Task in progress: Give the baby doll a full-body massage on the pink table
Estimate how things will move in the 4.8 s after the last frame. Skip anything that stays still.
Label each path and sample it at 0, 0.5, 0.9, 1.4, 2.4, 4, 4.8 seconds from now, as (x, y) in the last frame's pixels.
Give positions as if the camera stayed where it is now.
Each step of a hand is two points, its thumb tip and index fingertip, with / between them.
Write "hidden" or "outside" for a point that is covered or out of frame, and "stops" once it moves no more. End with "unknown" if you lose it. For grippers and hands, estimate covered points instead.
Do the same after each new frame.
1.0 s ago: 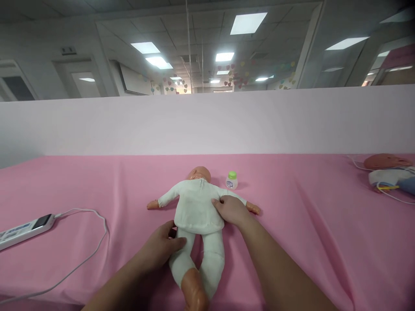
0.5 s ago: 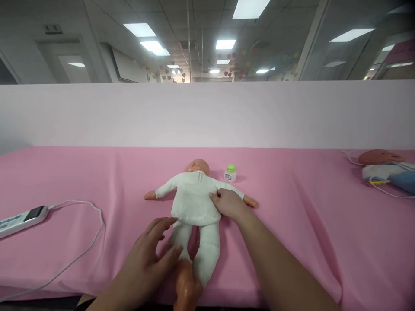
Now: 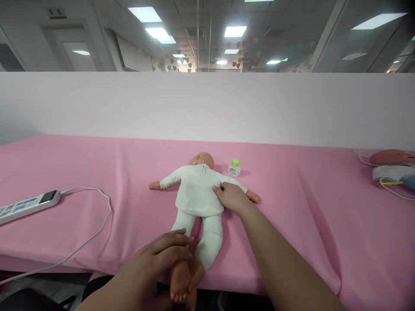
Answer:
left hand: (176, 291)/(196, 259) (165, 283)/(189, 275) (165, 287)/(189, 272) (163, 299)/(187, 269) (201, 222)/(203, 212) (198, 194)/(195, 198) (200, 184)/(194, 194)
right hand: (214, 185)/(218, 192) (215, 186)/(219, 193) (199, 244)/(200, 259) (212, 254)/(205, 260) (205, 214)/(201, 214) (203, 190)/(207, 201) (206, 189)/(207, 194)

